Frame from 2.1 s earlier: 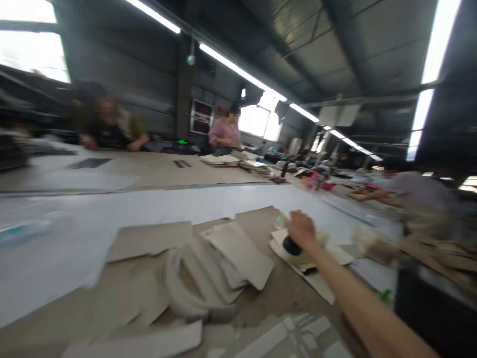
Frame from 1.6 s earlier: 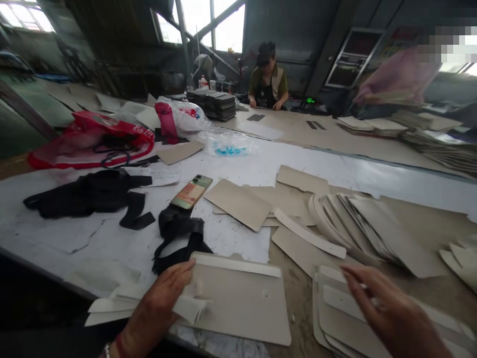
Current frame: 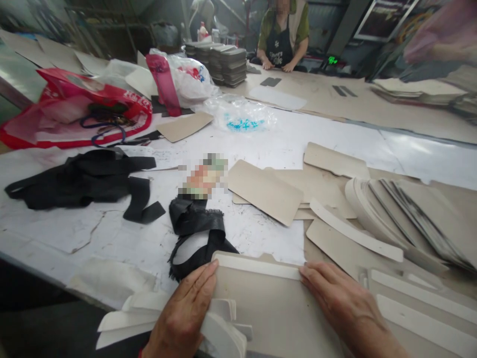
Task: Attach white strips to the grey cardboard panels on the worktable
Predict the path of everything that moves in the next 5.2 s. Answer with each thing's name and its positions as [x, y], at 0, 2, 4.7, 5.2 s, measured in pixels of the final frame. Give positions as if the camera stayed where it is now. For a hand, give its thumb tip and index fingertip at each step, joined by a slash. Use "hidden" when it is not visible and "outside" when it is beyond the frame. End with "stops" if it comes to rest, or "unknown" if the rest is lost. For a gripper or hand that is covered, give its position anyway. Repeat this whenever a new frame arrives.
bundle of white strips: [168, 323] [221, 310] hidden outside
wide white strip: [355, 234] [355, 234] [356, 230] [269, 305]
left hand: [183, 309]/[218, 278] [204, 292]/[225, 267] unknown
right hand: [309, 277]/[298, 272] [315, 317]/[309, 282] [335, 218]/[334, 218] [249, 307]/[252, 314]

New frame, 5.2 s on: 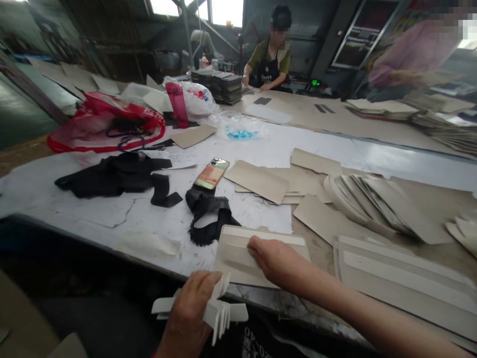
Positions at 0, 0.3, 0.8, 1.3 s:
bundle of white strips: [205, 310] [207, 295] stops
wide white strip: [267, 249] [257, 254] stops
left hand: [214, 294]/[222, 275] [213, 283]/[229, 261] [218, 280]/[232, 261] [220, 278]/[232, 261]
right hand: [253, 250]/[255, 257] [243, 248]/[245, 250] [247, 249]/[250, 252] [249, 247]/[248, 253]

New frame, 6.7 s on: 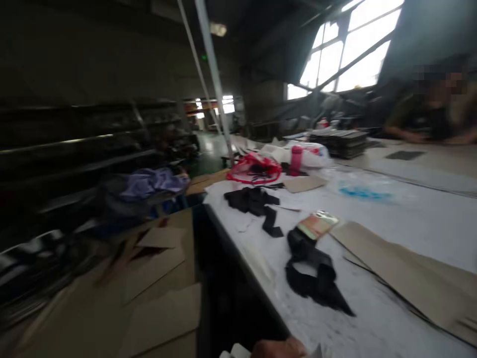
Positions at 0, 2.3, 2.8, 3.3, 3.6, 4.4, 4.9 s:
bundle of white strips: hidden hidden outside [298, 312] [285, 303] [298, 299] [298, 301]
grey cardboard panel: hidden outside outside outside outside [377, 354] [380, 356]
narrow white strip: hidden hidden outside outside [402, 340] [383, 324] [383, 327]

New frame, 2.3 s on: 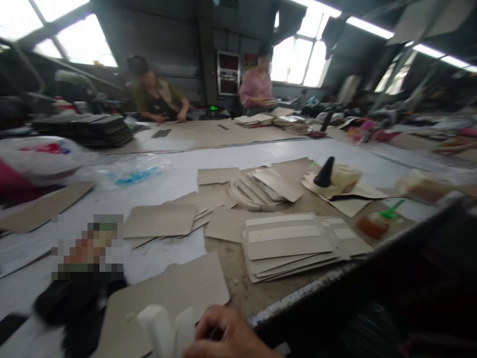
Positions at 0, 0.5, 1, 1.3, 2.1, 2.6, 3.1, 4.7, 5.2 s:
grey cardboard panel: [164, 303] [164, 303] [164, 303] [175, 314] [164, 307] [168, 302] [165, 310] [183, 306] [184, 307]
narrow white strip: hidden [183, 348] [190, 274] [168, 285] [170, 279] [172, 279] [172, 282] [173, 288] [173, 289]
right hand: outside/[194, 355] [177, 340]/[196, 348] [169, 272]/[185, 279] [145, 286]/[150, 291] [137, 295]/[139, 300] [138, 294]/[141, 297] [172, 279]/[179, 280] [209, 257]/[211, 260] [210, 259]/[215, 253]

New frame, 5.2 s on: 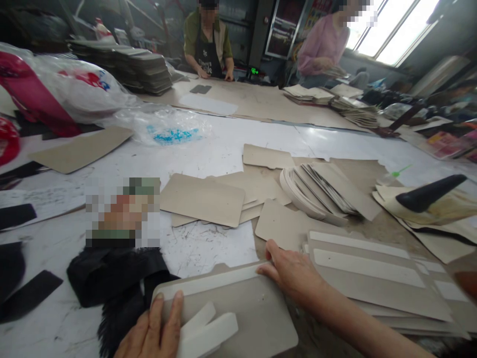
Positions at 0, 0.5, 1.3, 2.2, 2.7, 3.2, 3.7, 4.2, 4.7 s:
bundle of white strips: hidden [193, 340] outside hidden hidden outside outside outside outside
narrow white strip: [212, 281] [208, 282] [211, 288] [222, 285] stops
wide white strip: hidden hidden hidden hidden [293, 187] [276, 225] outside [222, 322] [219, 326]
right hand: [263, 266]/[268, 259] [227, 249]/[227, 221] [163, 275]/[152, 246] outside [295, 198]/[298, 196] [292, 256]/[291, 259] outside [192, 332]/[206, 330] [191, 324]/[203, 321]

